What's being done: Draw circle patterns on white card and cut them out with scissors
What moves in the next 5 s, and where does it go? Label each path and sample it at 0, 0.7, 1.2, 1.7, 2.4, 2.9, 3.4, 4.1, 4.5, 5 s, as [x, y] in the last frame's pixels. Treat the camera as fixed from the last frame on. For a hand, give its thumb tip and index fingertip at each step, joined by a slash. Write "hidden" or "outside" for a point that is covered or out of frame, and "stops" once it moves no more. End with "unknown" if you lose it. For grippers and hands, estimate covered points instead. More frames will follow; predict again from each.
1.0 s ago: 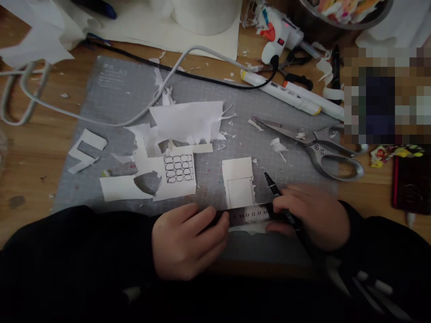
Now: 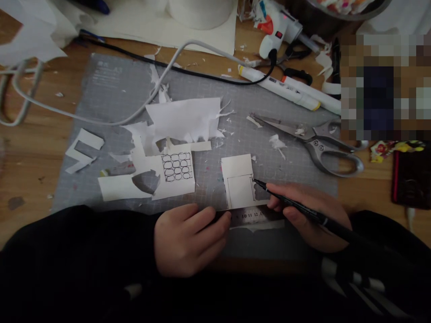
black marker pen: [319, 219] [324, 204] [325, 204] [328, 196] [335, 191] [329, 192] [299, 215] [296, 217] [324, 212] [332, 203]
left hand: [221, 232]/[222, 233] [218, 231]/[228, 226] [217, 229]/[225, 227] [222, 230]/[228, 229] stops
right hand: [284, 209]/[261, 189] [296, 197]/[271, 188] [294, 196]/[269, 191] [293, 187]/[272, 185] [297, 181]/[280, 179] [283, 186]/[277, 188] [261, 213]/[257, 212] [260, 214]/[256, 216] [276, 205]/[277, 215] [279, 199]/[284, 207]

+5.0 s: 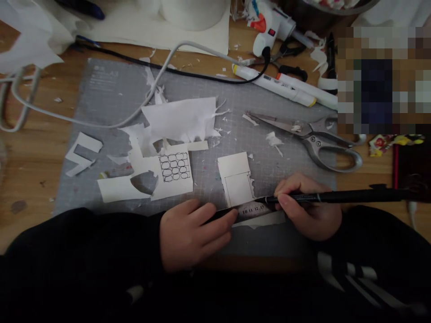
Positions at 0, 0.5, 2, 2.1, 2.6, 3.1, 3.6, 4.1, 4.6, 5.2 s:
black marker pen: [329, 196] [326, 192] [326, 196] [329, 198] [337, 205] [345, 212] [305, 216] [300, 214] stops
metal ruler: [255, 208] [255, 207] [251, 210] [252, 210] [250, 211] [252, 225] stops
white card with drawn rectangle: [237, 187] [237, 187] [238, 187] [239, 187] [238, 186] [244, 200] stops
left hand: [222, 227]/[228, 227] [222, 227]/[227, 227] [231, 230]/[234, 191] [230, 229]/[236, 190] [228, 227]/[237, 191] [231, 239]/[241, 202] [231, 241]/[242, 204] stops
right hand: [276, 195]/[282, 202] [279, 191]/[282, 201] [277, 191]/[274, 193] [279, 192]/[275, 193] [286, 196]/[280, 197] [292, 197]/[289, 198] [269, 206]/[262, 208] [265, 205]/[259, 207] [263, 204]/[260, 207] [260, 203]/[255, 202]

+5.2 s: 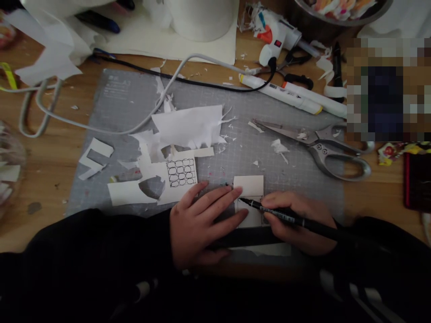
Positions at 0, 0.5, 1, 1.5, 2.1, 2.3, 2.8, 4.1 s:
black marker pen: [303, 223] [304, 220] [308, 221] [310, 224] [314, 222] stops
right hand: [265, 212]/[260, 210] [268, 208]/[264, 210] [271, 210]/[268, 210] [274, 213]/[272, 213] [274, 213]/[273, 213] [274, 213]/[272, 211] [275, 212]/[273, 211] [272, 211]/[269, 209]

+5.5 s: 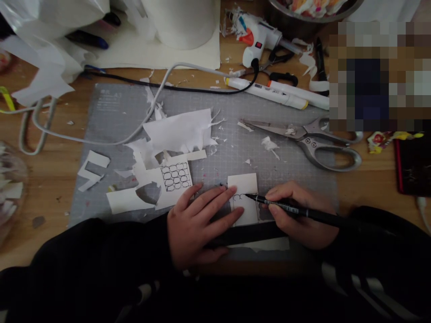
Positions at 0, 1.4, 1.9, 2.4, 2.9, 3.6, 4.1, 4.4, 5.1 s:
black marker pen: [308, 213] [310, 211] [310, 210] [311, 212] [314, 212] [320, 209] [315, 209] [316, 209] [319, 209]
right hand: [270, 207]/[268, 205] [270, 206]/[269, 206] [271, 205]/[269, 205] [273, 204]/[271, 205] [275, 204]/[275, 205] [277, 204]/[277, 205] [275, 204]/[276, 205] [276, 202]/[276, 203] [279, 201]/[281, 204]

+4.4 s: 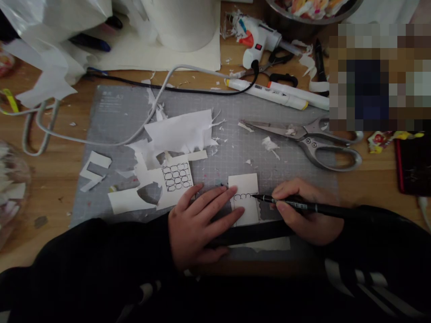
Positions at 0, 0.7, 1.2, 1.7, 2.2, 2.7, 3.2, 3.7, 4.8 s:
black marker pen: [316, 208] [319, 209] [322, 209] [319, 207] [301, 223] [299, 221] [298, 222] [303, 217] [297, 220]
right hand: [276, 202]/[276, 203] [280, 200]/[281, 203] [281, 201]/[284, 204] [278, 207]/[277, 208] [266, 214]/[262, 212] [263, 213]/[261, 213] [264, 214]/[263, 213] [267, 211]/[265, 210] [263, 213]/[261, 213]

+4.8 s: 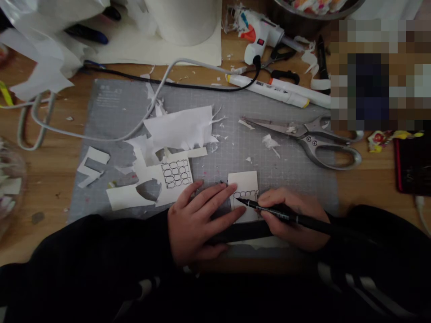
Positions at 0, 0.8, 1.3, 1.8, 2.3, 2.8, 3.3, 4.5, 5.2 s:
right hand: [263, 211]/[261, 211] [263, 215]/[262, 215] [266, 212]/[266, 214] [268, 209]/[268, 211] [266, 209]/[264, 209] [262, 212]/[260, 210] [265, 213]/[263, 213] [262, 220]/[262, 220] [265, 216]/[266, 218]

